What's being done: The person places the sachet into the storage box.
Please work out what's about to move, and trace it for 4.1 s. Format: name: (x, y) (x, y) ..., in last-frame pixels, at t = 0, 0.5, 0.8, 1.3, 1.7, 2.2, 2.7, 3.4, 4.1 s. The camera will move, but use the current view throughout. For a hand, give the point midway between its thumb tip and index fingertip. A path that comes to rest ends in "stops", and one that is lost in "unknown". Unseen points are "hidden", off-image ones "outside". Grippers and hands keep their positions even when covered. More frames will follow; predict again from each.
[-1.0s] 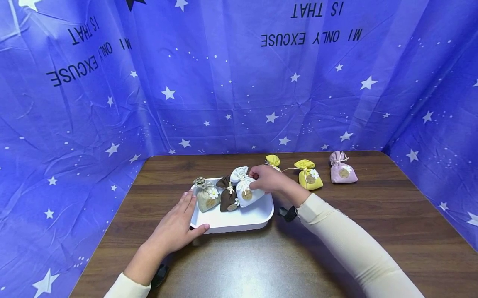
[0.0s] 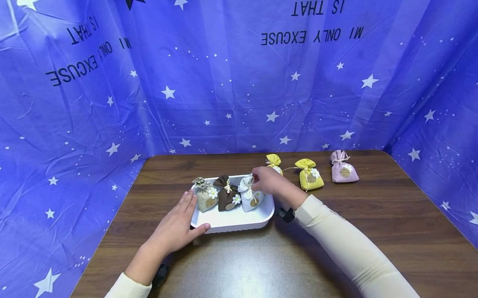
right hand: (257, 187) (261, 181) (286, 173) (327, 162) (343, 161) (355, 165) (352, 167) (347, 171) (343, 175)

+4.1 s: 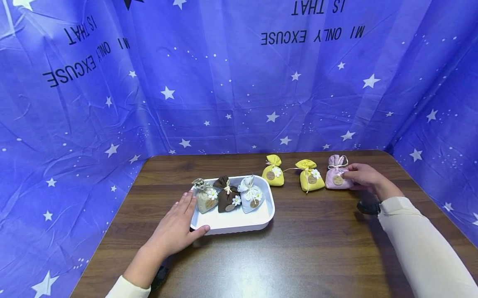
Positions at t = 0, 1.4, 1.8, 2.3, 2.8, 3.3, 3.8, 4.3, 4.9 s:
pink sachet: (338, 175) (331, 166) (320, 166) (300, 166) (278, 167) (264, 168) (247, 171) (234, 179) (222, 191)
right hand: (344, 176) (339, 163) (328, 162) (307, 163) (286, 164) (271, 165) (255, 168) (241, 174) (228, 184)

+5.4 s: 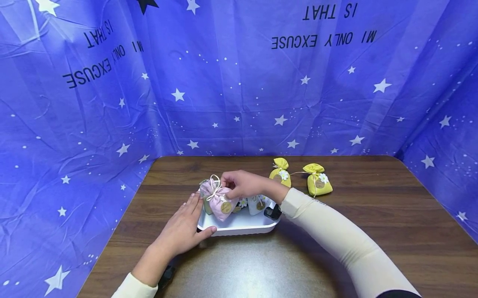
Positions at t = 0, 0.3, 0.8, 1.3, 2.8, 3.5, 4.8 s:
pink sachet: (220, 202) (216, 207) (212, 210) (213, 213) stops
right hand: (227, 194) (223, 199) (219, 203) (219, 206) (319, 174) (327, 176) (320, 178)

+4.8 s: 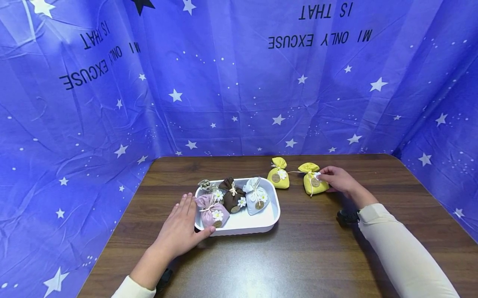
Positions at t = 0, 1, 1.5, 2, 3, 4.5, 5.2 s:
yellow sachet: (314, 180) (314, 181) (313, 180) (312, 176) (292, 175) (241, 194) (235, 202)
right hand: (318, 177) (319, 178) (319, 177) (319, 173) (298, 171) (244, 187) (238, 197)

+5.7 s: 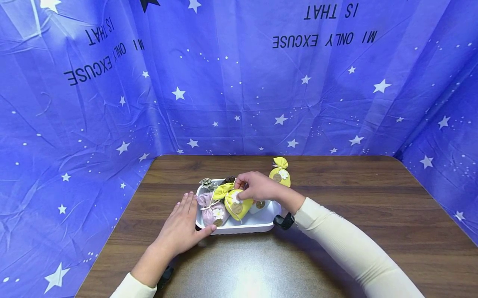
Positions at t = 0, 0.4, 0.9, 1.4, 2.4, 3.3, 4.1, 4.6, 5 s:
yellow sachet: (235, 202) (235, 202) (233, 203) (233, 208) (241, 212) stops
right hand: (238, 196) (238, 196) (235, 197) (236, 202) (248, 197) (289, 173) (285, 174) stops

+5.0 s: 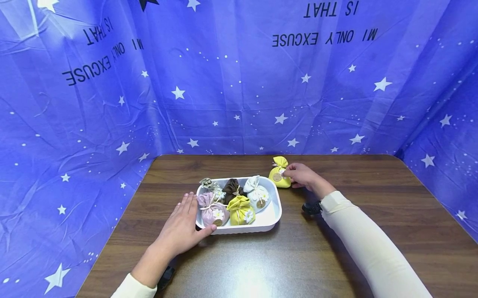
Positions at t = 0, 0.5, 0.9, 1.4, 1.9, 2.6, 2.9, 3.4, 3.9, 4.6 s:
yellow sachet: (280, 175) (280, 174) (281, 174) (284, 173) (289, 174) (292, 176) (290, 178) (284, 182) (270, 193) (262, 206)
right hand: (284, 175) (285, 174) (285, 173) (289, 173) (294, 173) (297, 175) (296, 177) (288, 181) (275, 190) (267, 201)

